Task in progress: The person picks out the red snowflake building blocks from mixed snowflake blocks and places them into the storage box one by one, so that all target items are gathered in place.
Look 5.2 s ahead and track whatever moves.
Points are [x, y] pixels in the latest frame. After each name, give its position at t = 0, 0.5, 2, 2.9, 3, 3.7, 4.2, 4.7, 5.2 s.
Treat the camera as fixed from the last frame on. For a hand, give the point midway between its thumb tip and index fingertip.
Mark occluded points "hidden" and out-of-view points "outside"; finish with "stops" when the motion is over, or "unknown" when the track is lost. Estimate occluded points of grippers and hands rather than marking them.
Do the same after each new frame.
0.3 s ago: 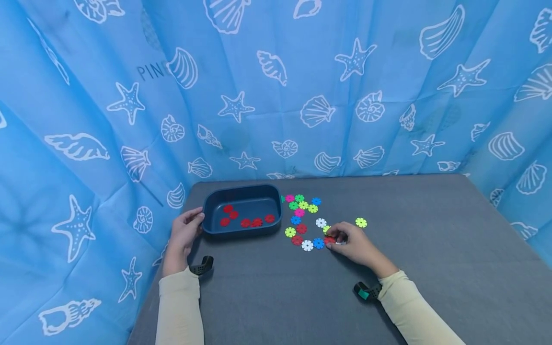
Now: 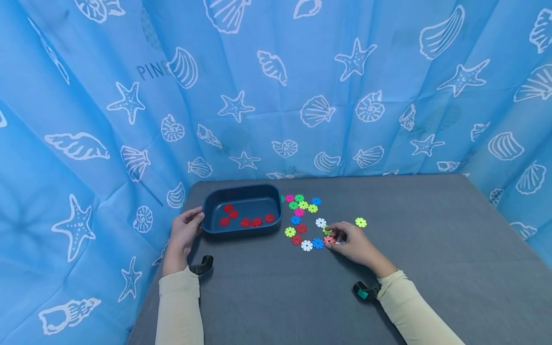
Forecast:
red snowflake block: [329, 241] [331, 240] [288, 206] [268, 220] stops
red snowflake block: [301, 229] [301, 229] [301, 229] [301, 229] [301, 229] [301, 228] [301, 229] [303, 227] [293, 214]
right hand: [332, 239] [333, 241] [289, 207] [295, 211] [298, 214] [302, 226] [301, 228] [302, 229] [294, 212]

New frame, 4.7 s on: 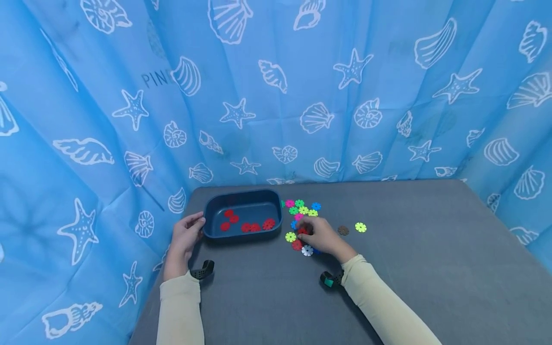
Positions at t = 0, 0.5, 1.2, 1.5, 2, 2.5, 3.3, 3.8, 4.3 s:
red snowflake block: [303, 231] [293, 218] [260, 222] hidden hidden hidden hidden hidden hidden
red snowflake block: [297, 245] [297, 245] [297, 245] [297, 245] [297, 245] [297, 244] [297, 243] [293, 225] [280, 217]
right hand: [302, 233] [294, 216] [283, 211] [288, 217] [299, 238] [300, 244] [300, 240] [296, 224] [286, 213]

